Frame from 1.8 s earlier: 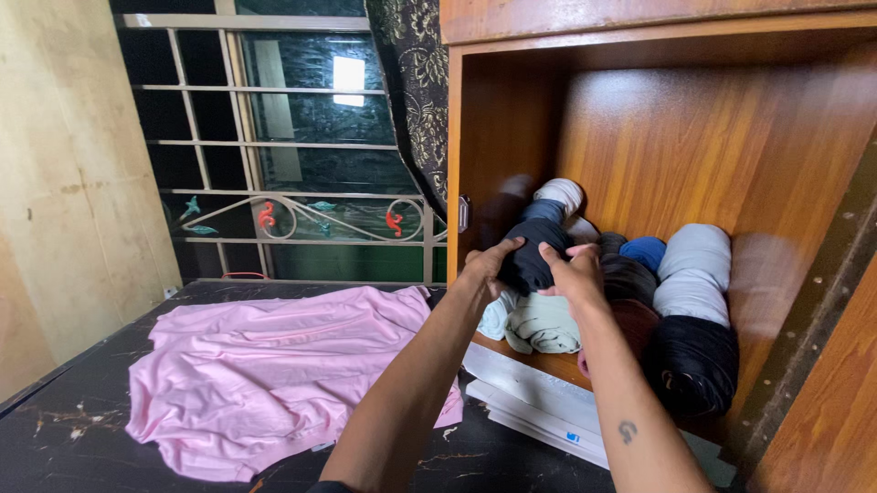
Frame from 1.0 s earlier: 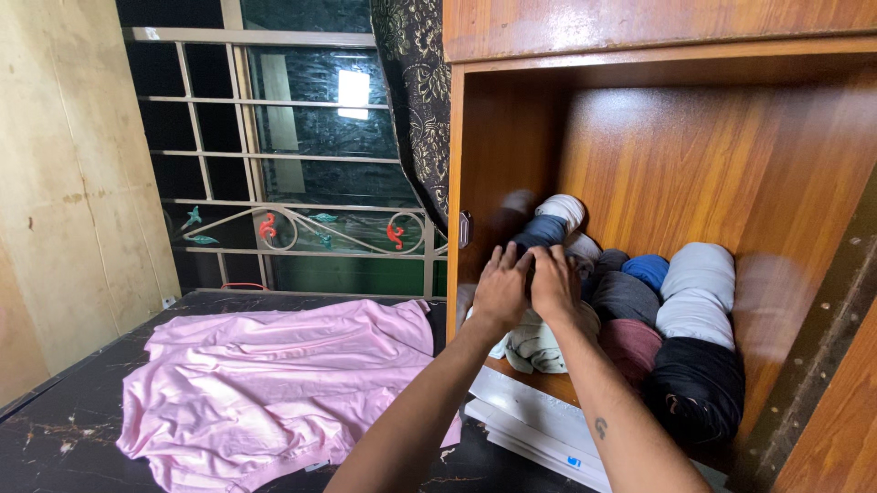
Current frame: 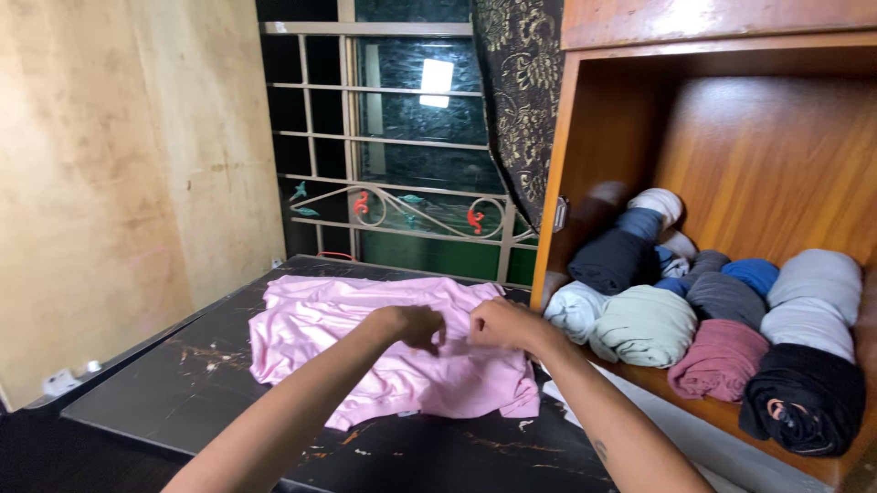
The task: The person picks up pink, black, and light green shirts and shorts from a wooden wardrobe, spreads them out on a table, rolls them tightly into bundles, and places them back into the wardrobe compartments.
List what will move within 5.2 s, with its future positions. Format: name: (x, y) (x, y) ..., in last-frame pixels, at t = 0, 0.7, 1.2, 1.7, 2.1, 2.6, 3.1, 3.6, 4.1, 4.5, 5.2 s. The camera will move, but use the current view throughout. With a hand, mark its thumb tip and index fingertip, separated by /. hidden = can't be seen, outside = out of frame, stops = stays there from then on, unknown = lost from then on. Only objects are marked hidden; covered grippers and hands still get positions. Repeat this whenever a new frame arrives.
pink T-shirt: (391, 349) (385, 339) (382, 324) (380, 301) (368, 304) (361, 308) (354, 302) (361, 285) (374, 344) (371, 347) (364, 366)
left hand: (439, 354)/(442, 341) (319, 368)/(323, 362) (284, 308)/(287, 278) (213, 262)/(219, 255) (167, 267)/(167, 270) (175, 258)/(163, 262) (172, 273)/(141, 279) (201, 237)/(206, 208) (243, 356)/(257, 362) (270, 362)/(243, 373) (229, 388)/(211, 382)
right hand: (471, 345)/(479, 336) (460, 355)/(454, 352) (466, 328)/(462, 297) (512, 267)/(513, 256) (507, 270)/(521, 260) (530, 263)/(525, 262) (543, 251)/(548, 250) (488, 232)/(482, 232) (484, 331)/(479, 334) (486, 349)/(485, 357) (490, 364)/(500, 372)

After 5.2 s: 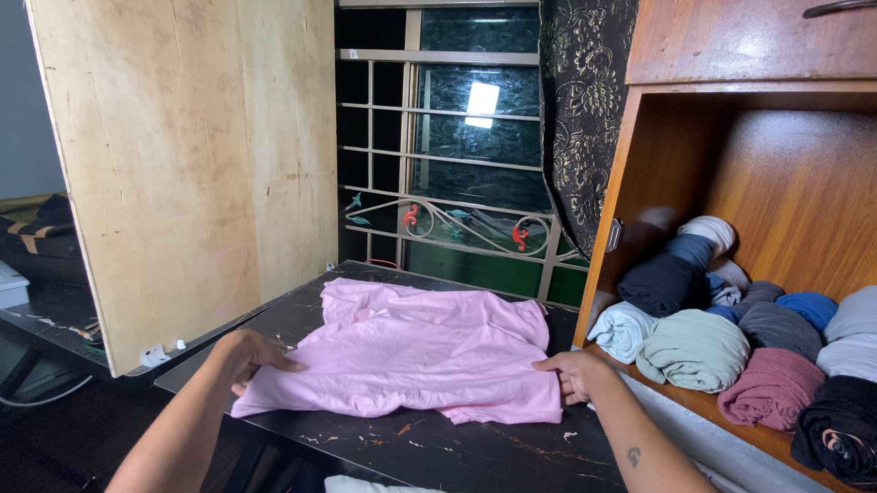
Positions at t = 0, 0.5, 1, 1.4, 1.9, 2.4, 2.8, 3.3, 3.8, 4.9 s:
pink T-shirt: (418, 356) (423, 293) (427, 335) (426, 342) (429, 239) (436, 204) (432, 286) (456, 328) (462, 313) (506, 194)
left hand: (304, 363)/(285, 358) (298, 246)/(304, 266) (308, 310)/(321, 322) (321, 312)/(319, 326) (262, 173)/(271, 176) (229, 96)/(236, 69) (272, 138)/(280, 121) (425, 169)/(414, 169) (504, 160)/(475, 142) (393, 59)/(409, 32)
right hand: (533, 365)/(540, 374) (554, 269)/(554, 271) (542, 316)/(541, 321) (542, 313)/(540, 313) (602, 186)/(598, 180) (660, 131)/(663, 95) (618, 165)/(618, 147) (514, 202)/(517, 182) (552, 84)/(528, 111) (582, 52)/(576, 41)

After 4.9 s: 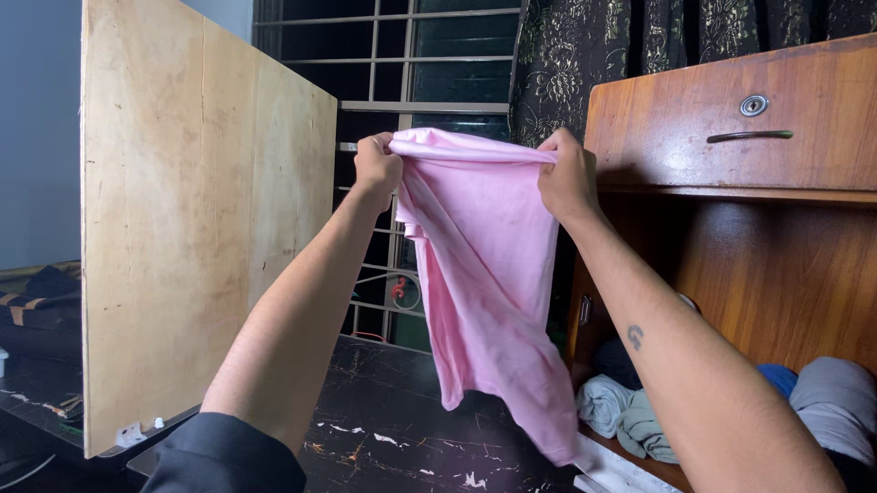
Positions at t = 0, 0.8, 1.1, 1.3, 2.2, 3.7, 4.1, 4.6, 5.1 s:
pink T-shirt: (491, 274) (465, 308) (466, 324) (460, 357) (468, 387) (466, 294) (401, 326) (373, 439) (353, 438)
left hand: (394, 161)/(408, 141) (420, 156)/(429, 163) (440, 185)/(436, 195) (440, 237)/(416, 235) (514, 247)/(477, 199) (443, 366)/(434, 347) (309, 357)/(306, 345) (306, 453)/(301, 416) (469, 466)/(456, 415)
right hand: (549, 162)/(543, 154) (560, 155)/(548, 156) (560, 179)/(545, 187) (539, 234)/(534, 243) (505, 224)/(526, 212) (537, 177)/(539, 162) (530, 278)/(532, 275) (496, 402)/(509, 390) (496, 419)/(513, 414)

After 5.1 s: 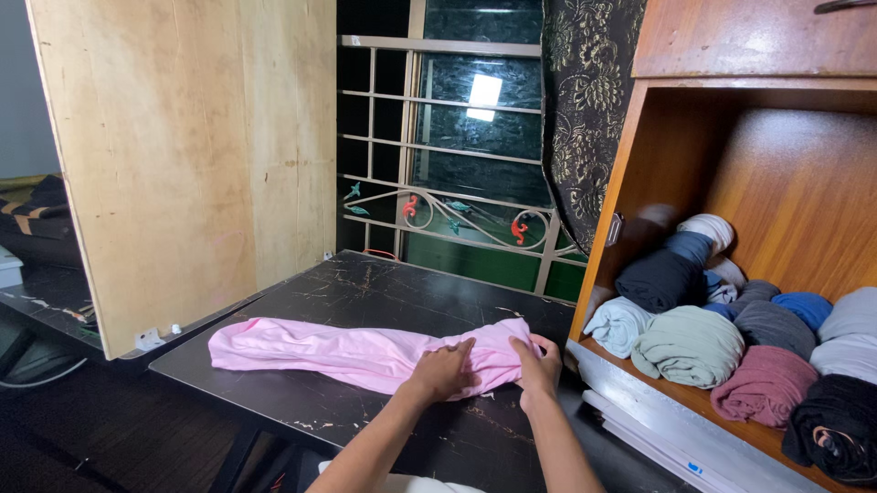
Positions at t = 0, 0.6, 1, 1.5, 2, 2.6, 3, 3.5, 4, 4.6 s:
pink T-shirt: (367, 356) (426, 361) (418, 360) (418, 361) (411, 361) (343, 360) (346, 359) (350, 363) stops
left hand: (483, 386)/(471, 337) (317, 369)/(327, 340) (267, 333)/(277, 321) (261, 335)/(275, 330) (362, 381)/(361, 341) (418, 356)/(419, 335) (443, 357)/(442, 344) (454, 389)/(452, 380) (457, 365)/(459, 357) (484, 409)/(483, 339)
right hand: (512, 342)/(530, 338) (563, 352)/(583, 353) (561, 355)/(581, 356) (562, 357)/(578, 359) (557, 359)/(572, 360) (502, 364)/(518, 354) (502, 357)/(517, 358) (503, 364)/(516, 354) (503, 363)/(516, 354) (509, 345)/(499, 356)

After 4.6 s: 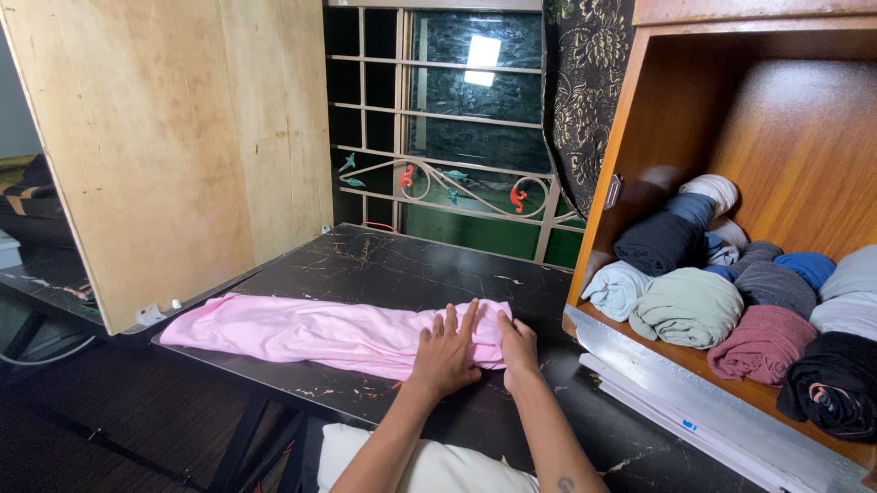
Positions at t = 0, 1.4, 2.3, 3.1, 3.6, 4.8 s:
pink T-shirt: (340, 334) (360, 337) (365, 336) (379, 339) stops
left hand: (474, 375)/(472, 305) (476, 366)/(462, 303) (447, 347)/(458, 298) (478, 390)/(464, 307) (484, 381)/(469, 309) (437, 349)/(434, 303)
right hand: (500, 310)/(491, 322) (476, 319)/(474, 334) (465, 316)/(467, 320) (485, 311)/(468, 312) (518, 297)/(470, 307) (463, 309)/(465, 311)

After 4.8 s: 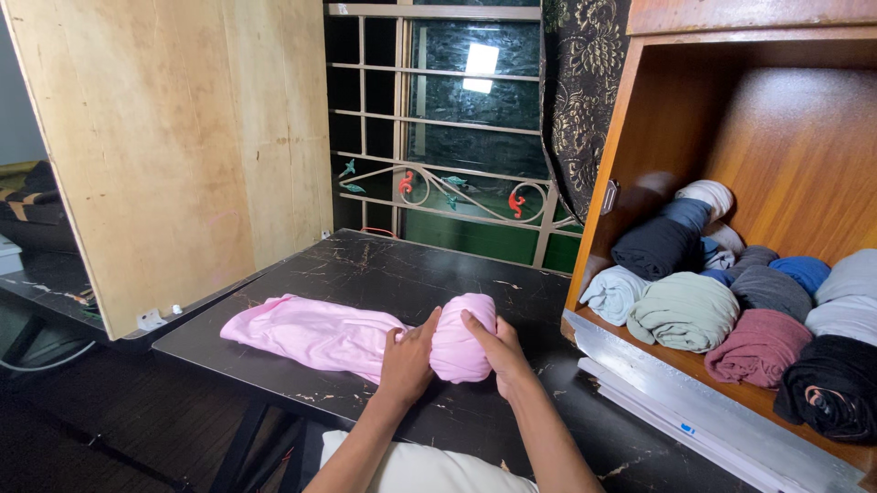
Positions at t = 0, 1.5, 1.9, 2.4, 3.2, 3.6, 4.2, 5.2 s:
pink T-shirt: (381, 341) (390, 345) (390, 343) (388, 341) (390, 339) (395, 338) (427, 343) (425, 343)
left hand: (439, 355)/(436, 309) (471, 352)/(456, 311) (454, 367)/(451, 311) (430, 358)/(427, 312) (436, 332)/(428, 320) (437, 333)/(435, 313) (492, 404)/(482, 315) (488, 371)/(457, 300)
right hand: (466, 315)/(467, 316) (494, 306)/(490, 322) (457, 332)/(467, 334) (469, 320)/(458, 325) (456, 348)/(450, 331) (466, 341)/(455, 325) (503, 304)/(470, 309) (470, 366)/(473, 318)

